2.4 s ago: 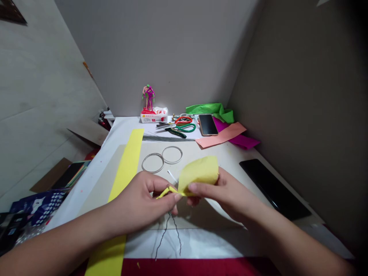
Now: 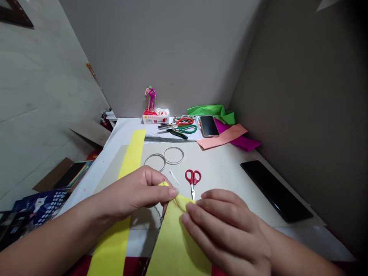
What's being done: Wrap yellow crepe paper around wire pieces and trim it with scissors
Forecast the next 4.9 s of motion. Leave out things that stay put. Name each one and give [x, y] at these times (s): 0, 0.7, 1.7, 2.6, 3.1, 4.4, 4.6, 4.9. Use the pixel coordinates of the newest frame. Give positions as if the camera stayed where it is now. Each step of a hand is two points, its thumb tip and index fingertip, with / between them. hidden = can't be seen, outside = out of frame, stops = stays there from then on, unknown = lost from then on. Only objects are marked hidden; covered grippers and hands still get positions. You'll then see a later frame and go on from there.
yellow crepe paper piece: [175, 242] [187, 219] [178, 193] [180, 183] [192, 166] [210, 187] [200, 180] [200, 179]
twisted wire figure frame: [160, 211] [163, 215] [165, 216] [169, 206] [170, 198] [178, 231] [174, 227] [172, 228]
left hand: [179, 192]/[163, 210] [177, 186]/[177, 200] [179, 176]/[182, 217] [181, 181]/[178, 202] [176, 176]/[176, 195] [193, 207]/[183, 247] [189, 204]/[179, 245] [190, 203]/[182, 246]
right hand: [206, 245]/[186, 227] [185, 189]/[180, 188] [187, 194]/[182, 193] [189, 185]/[186, 185] [207, 154]/[204, 175] [187, 189]/[186, 191] [190, 191]/[191, 193] [185, 192]/[189, 193]

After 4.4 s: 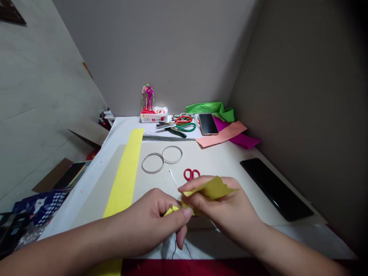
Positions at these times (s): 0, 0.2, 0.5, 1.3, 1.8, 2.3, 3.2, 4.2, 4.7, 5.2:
yellow crepe paper piece: [210, 189] [200, 181] [199, 181] [202, 204] [193, 209] [189, 174] [140, 131] [84, 109] [171, 164] [170, 160]
twisted wire figure frame: [177, 236] [173, 232] [171, 233] [169, 218] [175, 238] [173, 224] [144, 179] [92, 166] [153, 206] [158, 207]
thin tape ring: [151, 164] [151, 164] [151, 164] [151, 164] [151, 164] [151, 164] [151, 164] [152, 159] [191, 194] [176, 198]
left hand: [192, 210]/[182, 252] [189, 207]/[179, 250] [189, 206]/[181, 253] [172, 197]/[173, 222] [178, 203]/[175, 217] [183, 201]/[187, 220] [144, 152]/[145, 162] [93, 139]/[87, 150] [161, 191]/[156, 211] [162, 182]/[155, 198]
right hand: [186, 192]/[185, 194] [189, 194]/[191, 196] [184, 195]/[188, 195] [192, 189]/[190, 191] [186, 198]/[190, 194] [185, 181]/[186, 189] [189, 171]/[185, 173] [161, 168]/[161, 173] [191, 176]/[190, 180] [189, 191]/[192, 187]

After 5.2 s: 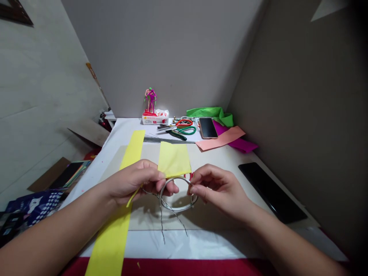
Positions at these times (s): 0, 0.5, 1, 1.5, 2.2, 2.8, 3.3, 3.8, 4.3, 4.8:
yellow crepe paper piece: [174, 159] [186, 173] [200, 193] [209, 203] [212, 199] [193, 178] [192, 183] [167, 151] [172, 156] [181, 170]
twisted wire figure frame: [163, 201] [171, 214] [166, 220] [166, 220] [166, 213] [178, 221] [169, 242] [167, 185] [161, 195] [167, 219]
thin tape ring: [178, 195] [192, 203] [177, 186] [183, 186] [185, 182] [178, 211] [169, 245] [194, 183] [190, 179] hidden
left hand: [167, 179]/[160, 193] [179, 201]/[176, 220] [182, 224]/[174, 241] [181, 220]/[174, 235] [182, 212]/[180, 228] [183, 203]/[185, 220] [183, 212]/[173, 244] [171, 166]/[172, 177] [182, 179]/[185, 186] [193, 205]/[188, 208]
right hand: [191, 188]/[194, 185] [193, 185]/[190, 184] [188, 207]/[190, 192] [192, 208]/[186, 189] [197, 204]/[192, 187] [204, 195]/[195, 199] [205, 163]/[204, 160] [199, 168]/[199, 157] [185, 198]/[170, 181] [174, 200]/[164, 195]

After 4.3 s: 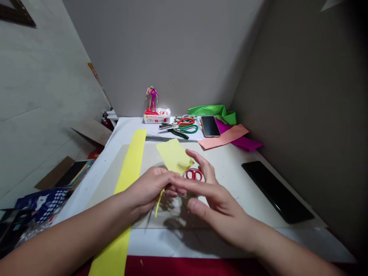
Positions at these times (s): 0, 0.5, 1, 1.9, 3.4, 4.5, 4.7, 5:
yellow crepe paper piece: [174, 156] [184, 170] [185, 167] [191, 175] [201, 173] [203, 182] [203, 184] [200, 182]
twisted wire figure frame: [163, 195] [169, 220] [173, 219] [185, 210] [184, 217] [186, 217] stops
left hand: [184, 178]/[188, 185] [195, 206]/[191, 209] [191, 201]/[192, 206] [193, 191]/[193, 201] [197, 200]/[196, 217] [195, 200]/[198, 217] [195, 200]/[199, 213] [198, 195]/[198, 215]
right hand: [188, 199]/[173, 181] [177, 201]/[166, 195] [181, 198]/[174, 193] [219, 168]/[227, 153] [191, 188]/[192, 169] [203, 185]/[194, 163] [209, 186]/[195, 163] [206, 183]/[195, 163]

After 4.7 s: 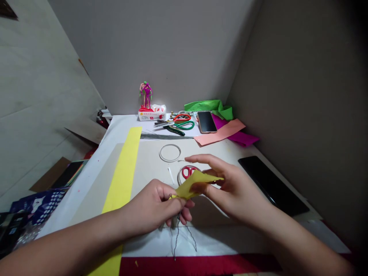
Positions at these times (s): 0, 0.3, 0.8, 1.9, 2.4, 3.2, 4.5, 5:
yellow crepe paper piece: [196, 183] [192, 180] [203, 206] [195, 199] [199, 186] [203, 183] [179, 164] [176, 164]
twisted wire figure frame: [179, 219] [180, 217] [179, 237] [187, 224] [193, 225] [194, 229] [180, 194] [179, 193]
left hand: [188, 200]/[192, 213] [191, 195]/[191, 215] [189, 198]/[185, 214] [191, 204]/[190, 222] [196, 204]/[201, 232] [201, 208]/[204, 239] [182, 179]/[193, 183] [184, 179]/[193, 192]
right hand: [202, 185]/[186, 161] [199, 181]/[187, 161] [190, 188]/[188, 156] [186, 191]/[185, 162] [190, 183]/[186, 161] [192, 174]/[191, 155] [186, 176]/[187, 179] [184, 176]/[187, 177]

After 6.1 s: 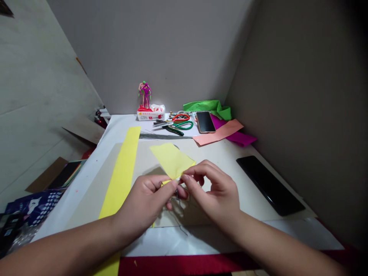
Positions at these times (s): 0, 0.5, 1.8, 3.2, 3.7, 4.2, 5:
yellow crepe paper piece: [173, 160] [172, 161] [177, 165] [182, 183] [182, 186] [183, 186] [184, 182]
twisted wire figure frame: [177, 196] [176, 197] [173, 198] [172, 218] [171, 222] stops
left hand: [181, 179]/[186, 198] [179, 181]/[186, 195] [175, 184]/[184, 195] [184, 206]/[186, 223] [185, 211]/[187, 231] [179, 213]/[185, 233] [179, 209]/[185, 226]
right hand: [187, 177]/[185, 178] [193, 174]/[186, 168] [189, 169]/[187, 182] [189, 202]/[189, 207] [190, 207]/[189, 214] [188, 208]/[188, 215] [190, 201]/[188, 206]

